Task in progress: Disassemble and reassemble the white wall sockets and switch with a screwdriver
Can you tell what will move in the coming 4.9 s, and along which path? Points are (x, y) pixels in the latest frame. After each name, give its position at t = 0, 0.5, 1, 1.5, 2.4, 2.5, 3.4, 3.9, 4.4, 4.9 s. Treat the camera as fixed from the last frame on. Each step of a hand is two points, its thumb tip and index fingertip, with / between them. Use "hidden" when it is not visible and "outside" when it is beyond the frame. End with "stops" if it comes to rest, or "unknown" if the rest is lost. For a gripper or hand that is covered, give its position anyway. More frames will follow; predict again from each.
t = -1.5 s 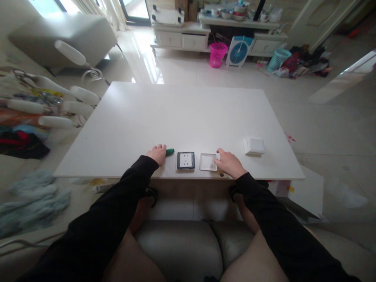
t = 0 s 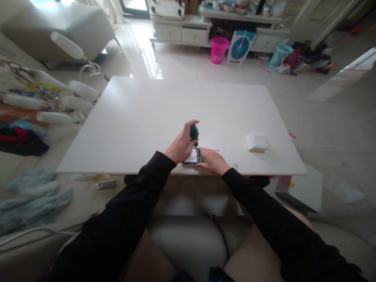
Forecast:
green-handled screwdriver: (195, 139) (199, 139) (202, 142) (202, 143) (200, 142) (201, 143) (200, 138) (199, 138) (197, 140) (194, 138)
left hand: (195, 142)/(198, 123) (198, 145)/(204, 129) (205, 142)/(210, 135) (207, 144)/(212, 137) (208, 141)/(211, 138) (204, 138)/(212, 138) (206, 139)/(202, 132) (206, 136)/(202, 131) (207, 138)/(199, 131) (205, 137)/(197, 129)

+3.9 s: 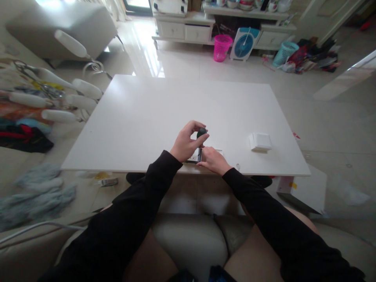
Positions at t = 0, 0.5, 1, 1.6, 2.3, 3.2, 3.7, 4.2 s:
green-handled screwdriver: (201, 137) (199, 138) (197, 137) (198, 137) (196, 137) (199, 138) (201, 136) (178, 126)
left hand: (208, 135)/(204, 130) (210, 138)/(201, 130) (208, 136)/(200, 128) (202, 131)/(200, 124) (206, 132)/(198, 129) (206, 132)/(203, 130) (208, 135)/(206, 133) (190, 118)/(182, 120)

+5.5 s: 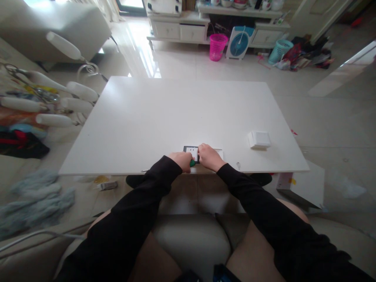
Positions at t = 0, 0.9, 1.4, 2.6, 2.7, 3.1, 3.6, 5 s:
green-handled screwdriver: (192, 163) (192, 164) (193, 164) (193, 164) (194, 164) (194, 164) (195, 164) (185, 141)
left hand: (189, 172)/(190, 165) (189, 172)/(191, 165) (190, 173)/(191, 165) (191, 172)/(191, 166) (191, 173)/(191, 166) (191, 172)/(191, 166) (191, 172)/(191, 166) (199, 143)/(196, 145)

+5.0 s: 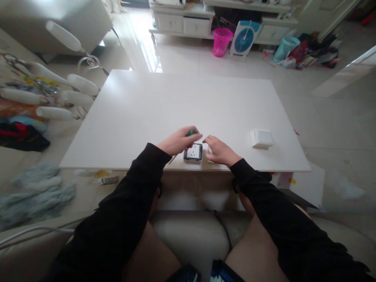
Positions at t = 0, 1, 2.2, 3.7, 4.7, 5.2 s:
green-handled screwdriver: (188, 137) (199, 136) (202, 135) (189, 133) (195, 160) (196, 160)
left hand: (203, 139)/(199, 142) (203, 123)/(203, 130) (208, 129)/(208, 128) (198, 133)/(191, 137) (195, 167)/(195, 163) (196, 168)/(195, 163)
right hand: (207, 152)/(202, 145) (200, 161)/(200, 148) (200, 161)/(200, 150) (201, 151)/(201, 152) (201, 150)/(200, 151) (205, 152)/(200, 151)

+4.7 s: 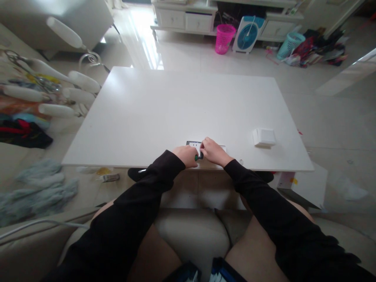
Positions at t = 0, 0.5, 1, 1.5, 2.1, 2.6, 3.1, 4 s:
green-handled screwdriver: (196, 158) (197, 158) (197, 158) (197, 158) (190, 149) (190, 153) (180, 124) (191, 132)
left hand: (196, 165)/(196, 162) (196, 166)/(196, 162) (197, 166)/(196, 162) (197, 166)/(196, 162) (191, 157)/(191, 153) (193, 162)/(191, 157) (194, 118)/(187, 127) (190, 116)/(193, 125)
right hand: (202, 149)/(201, 150) (206, 150)/(201, 150) (202, 151)/(199, 151) (199, 150)/(198, 150) (216, 147)/(215, 149) (228, 153)/(225, 153) (211, 152)/(210, 147) (203, 158)/(200, 145)

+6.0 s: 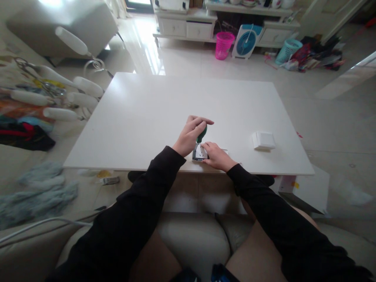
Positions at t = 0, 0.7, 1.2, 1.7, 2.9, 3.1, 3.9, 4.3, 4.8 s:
green-handled screwdriver: (201, 136) (201, 136) (200, 135) (199, 135) (193, 132) (197, 130) (189, 123) (191, 146) (193, 148)
left hand: (206, 121)/(210, 125) (209, 126)/(207, 126) (207, 124)/(202, 125) (206, 124)/(201, 125) (209, 132)/(197, 124) (202, 130)/(200, 122) (195, 125)/(197, 118) (193, 148)/(193, 150) (192, 151)/(191, 152)

